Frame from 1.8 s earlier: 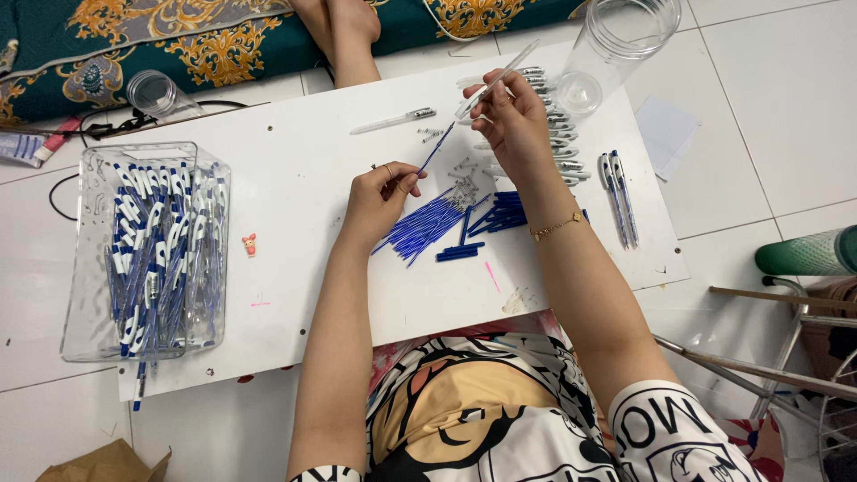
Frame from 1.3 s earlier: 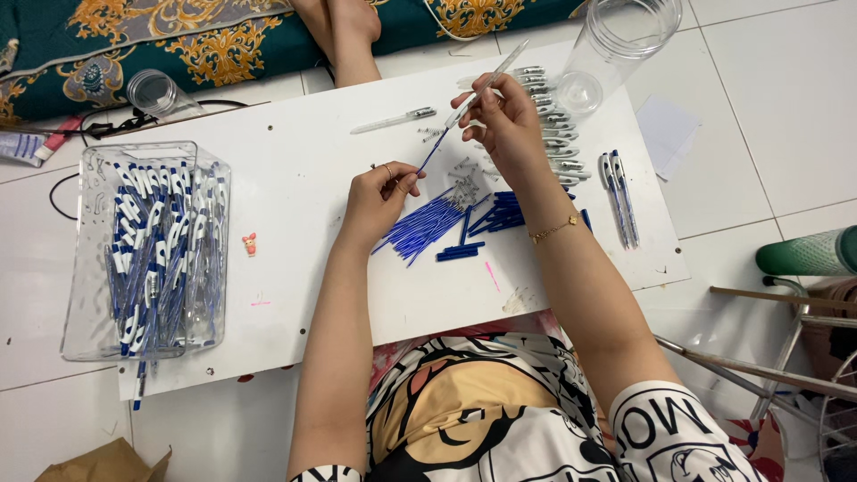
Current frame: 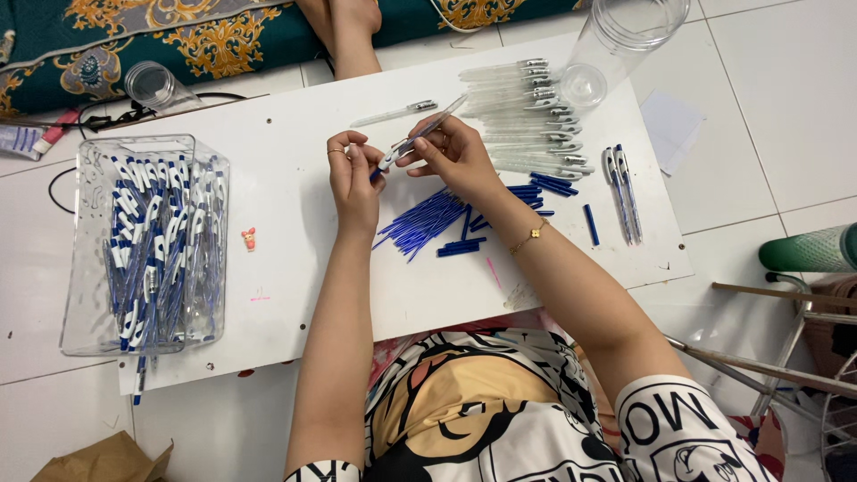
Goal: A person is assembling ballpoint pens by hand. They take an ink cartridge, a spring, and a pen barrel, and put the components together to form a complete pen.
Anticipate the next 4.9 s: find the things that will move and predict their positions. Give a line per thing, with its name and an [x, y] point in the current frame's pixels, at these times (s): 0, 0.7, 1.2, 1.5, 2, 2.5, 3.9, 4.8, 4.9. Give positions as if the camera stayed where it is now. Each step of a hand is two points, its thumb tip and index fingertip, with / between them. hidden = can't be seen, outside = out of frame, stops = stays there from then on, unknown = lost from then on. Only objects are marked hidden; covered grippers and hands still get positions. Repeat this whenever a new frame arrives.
clear pen barrel with white clip: [423, 131] [406, 154] [406, 160] [405, 163] [380, 143] hidden hidden hidden hidden
blue ink cartridge: [410, 142] [406, 154] [406, 160] [405, 163] [380, 143] hidden hidden hidden hidden
blue ink cartridge: hidden hidden hidden hidden hidden hidden [425, 192] [414, 163] [414, 164]
left hand: [349, 147]/[361, 141] [329, 149]/[359, 137] [328, 150]/[359, 137] [328, 150]/[358, 137] [371, 149]/[375, 147] [90, 299]/[95, 288] [413, 196]/[404, 197] [399, 168]/[396, 173] [397, 167]/[396, 172]
right hand: [415, 141]/[409, 135] [396, 165]/[388, 157] [395, 174]/[387, 164] [393, 177]/[385, 169] [420, 136]/[419, 120] [451, 128]/[450, 127] [448, 145]/[448, 142] [441, 146]/[438, 145] [441, 146]/[438, 146]

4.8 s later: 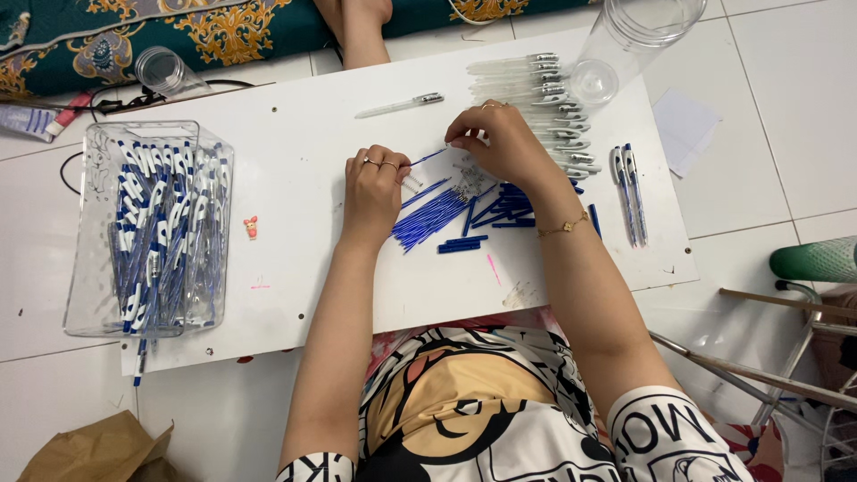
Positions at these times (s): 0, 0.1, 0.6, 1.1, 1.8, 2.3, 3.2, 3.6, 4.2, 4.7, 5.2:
blue ink cartridge: [423, 159] [423, 160] [422, 161] [397, 147] [381, 138] [393, 139] [427, 162] [428, 162] [418, 170] [373, 156] [362, 171]
clear pen barrel with white clip: hidden hidden hidden hidden hidden [519, 89] [486, 92] [481, 94] [446, 127] [371, 121] [331, 128]
small metal spring: [449, 146] [449, 147] [444, 149] [409, 137] [390, 126] [399, 126] [435, 147] hidden hidden hidden hidden
left hand: [408, 164]/[404, 169] [406, 163]/[404, 168] [406, 163]/[403, 170] [387, 152]/[386, 156] [367, 150]/[370, 153] [383, 154]/[387, 152] [421, 180]/[421, 179] [420, 180]/[421, 180] [412, 164]/[420, 155] [355, 141]/[382, 158] [348, 144]/[361, 147]
right hand: [451, 142]/[448, 141] [451, 143]/[448, 142] [446, 148]/[444, 146] [415, 144]/[419, 116] [457, 157]/[458, 152] [538, 116]/[524, 92] [468, 96]/[463, 110] [462, 102]/[460, 114] [422, 142]/[421, 139] [464, 226]/[460, 212] [475, 239]/[471, 238]

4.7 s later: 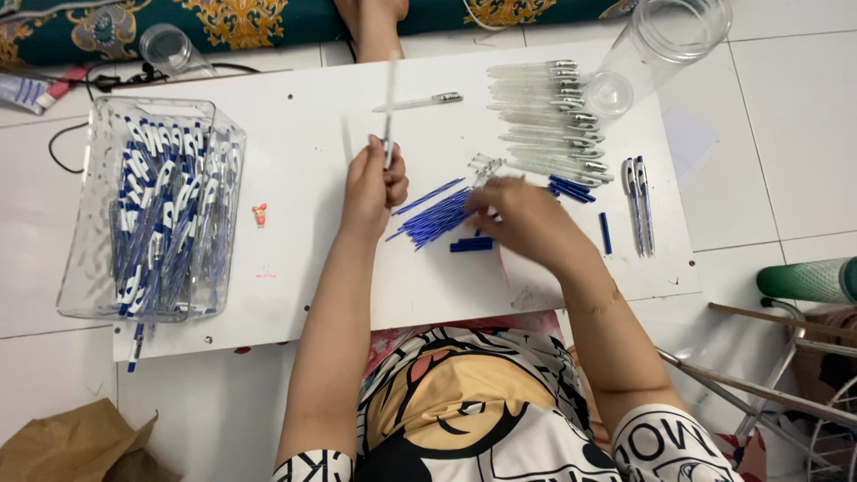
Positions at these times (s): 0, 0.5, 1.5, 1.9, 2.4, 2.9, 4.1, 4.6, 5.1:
blue ink cartridge: [388, 150] [376, 164] [382, 147] [382, 148] [389, 150] [392, 149] [401, 148] [399, 150] [369, 153]
clear pen barrel with white clip: [390, 114] [348, 118] [320, 123] [322, 123] [330, 120] [337, 123] [368, 138] [370, 140] [362, 152]
dark blue pen plunger: hidden [480, 236] [428, 164] [431, 162] [434, 165] [431, 164] [439, 162] [443, 167] [433, 162]
left hand: [372, 133]/[398, 153] [364, 136]/[376, 140] [374, 133]/[370, 133] [379, 134]/[373, 134] [386, 139]/[379, 137] [393, 141]/[386, 138] [436, 155]/[437, 162] [440, 151]/[439, 176] [423, 154]/[433, 144]
right hand: [477, 225]/[473, 211] [484, 239]/[479, 238] [432, 166]/[420, 158] [439, 165]/[429, 156] [442, 166]/[430, 157] [442, 166]/[431, 159] [437, 161]/[432, 156] [433, 169]/[438, 136] [441, 157]/[439, 155]

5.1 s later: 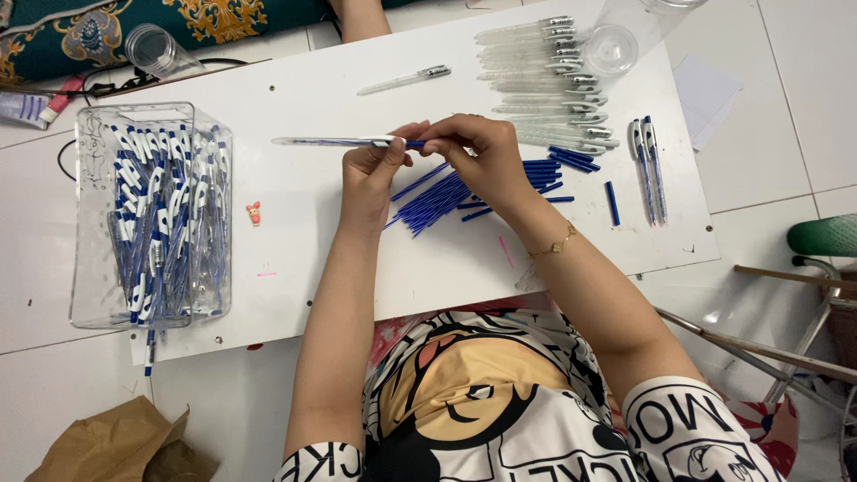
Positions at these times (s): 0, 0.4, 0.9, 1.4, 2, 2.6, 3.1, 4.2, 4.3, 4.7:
blue ink cartridge: [345, 141] [342, 138] [343, 135] [341, 140] [342, 157] [334, 142] [146, 190] hidden hidden hidden
clear pen barrel with white clip: [339, 141] [344, 138] [347, 135] [345, 140] [350, 157] [339, 142] [148, 189] hidden hidden hidden
left hand: [404, 137]/[416, 125] [418, 141]/[426, 127] [425, 142]/[429, 127] [424, 140]/[428, 125] [423, 152]/[426, 130] [416, 142]/[424, 128] [187, 156]/[201, 141] [407, 163]/[409, 147] [415, 174]/[412, 160] [419, 161]/[421, 161]
right hand: [422, 138]/[419, 136] [411, 144]/[410, 140] [412, 146]/[413, 142] [416, 144]/[413, 142] [423, 143]/[421, 141] [413, 143]/[412, 137] [436, 161]/[427, 155] [457, 121]/[447, 129] [473, 114]/[470, 115] [474, 130]/[474, 126]

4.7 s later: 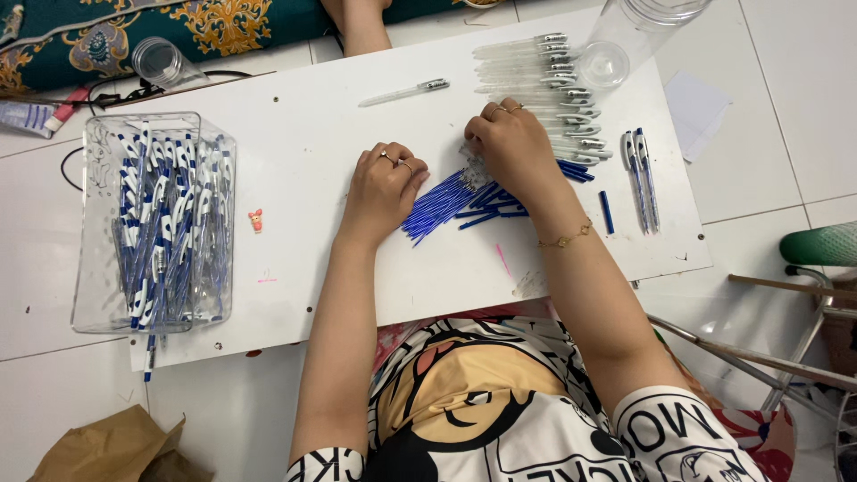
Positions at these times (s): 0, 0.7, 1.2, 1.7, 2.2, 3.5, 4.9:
blue ink cartridge: [424, 191] [436, 177] [428, 162] [426, 161] [429, 155] [425, 159] [420, 149]
small metal spring: hidden hidden [466, 143] [466, 131] [455, 131] [437, 153] [429, 141]
left hand: [421, 173]/[422, 173] [429, 180]/[419, 185] [421, 163]/[413, 167] [416, 160]/[418, 162] [408, 158]/[419, 158] [425, 160]/[426, 157] [414, 156]/[416, 155]
right hand: [474, 143]/[475, 139] [484, 139]/[480, 137] [467, 138]/[472, 137] [471, 132]/[468, 128] [456, 126]/[463, 124] [436, 152]/[445, 131] [485, 92]/[487, 99]

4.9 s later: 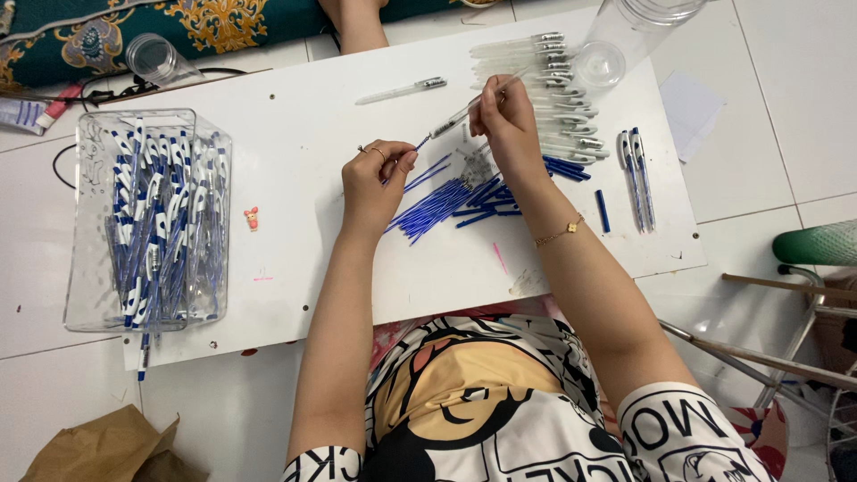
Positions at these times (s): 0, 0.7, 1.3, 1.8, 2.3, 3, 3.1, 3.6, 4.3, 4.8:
blue ink cartridge: [418, 146] [413, 154] [353, 148] [356, 159] [360, 152] [359, 148] [359, 149] [346, 136] [345, 137] [336, 149]
clear pen barrel with white clip: [474, 106] [447, 124] [334, 111] [312, 120] [313, 128] [305, 128] [307, 129] [325, 126] [334, 136] [343, 149]
dark blue pen plunger: hidden hidden hidden [523, 166] [482, 150] [405, 161] [405, 163] [395, 153] [406, 146] [407, 146]
left hand: [412, 153]/[414, 153] [398, 144]/[415, 151] [341, 132]/[355, 128] [342, 141]/[341, 131] [344, 139]/[337, 129] [339, 138]/[330, 127] [340, 138]/[332, 128] [367, 138]/[359, 131] [379, 139]/[376, 133] [386, 144]/[377, 149]
right hand: [484, 88]/[485, 96] [447, 116]/[449, 119] [503, 131]/[498, 125] [534, 171]/[528, 161] [483, 155]/[485, 144] [396, 162]/[390, 153] [396, 163]/[390, 154] [402, 153]/[394, 148] [397, 152]/[399, 135] [409, 143]/[421, 136]

